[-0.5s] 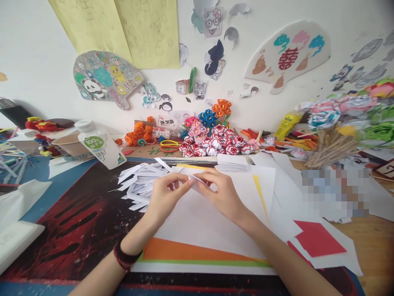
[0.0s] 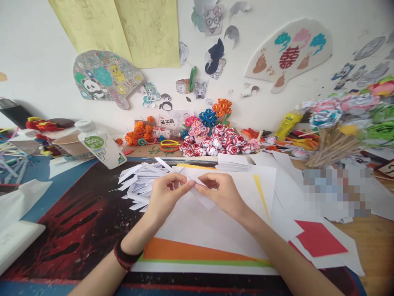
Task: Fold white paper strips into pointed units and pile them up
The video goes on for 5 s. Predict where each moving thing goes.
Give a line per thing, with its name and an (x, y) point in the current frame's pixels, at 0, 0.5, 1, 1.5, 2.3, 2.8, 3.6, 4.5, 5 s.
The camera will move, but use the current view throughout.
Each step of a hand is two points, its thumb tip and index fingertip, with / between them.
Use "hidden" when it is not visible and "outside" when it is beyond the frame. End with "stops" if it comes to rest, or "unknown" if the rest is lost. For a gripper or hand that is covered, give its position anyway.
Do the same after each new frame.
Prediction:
right hand: (196, 186)/(193, 186) (196, 185)/(196, 189) (197, 185)/(197, 187) (197, 186)/(197, 190) (197, 187)/(196, 188) (197, 189)/(196, 192) (196, 188)/(201, 194) stops

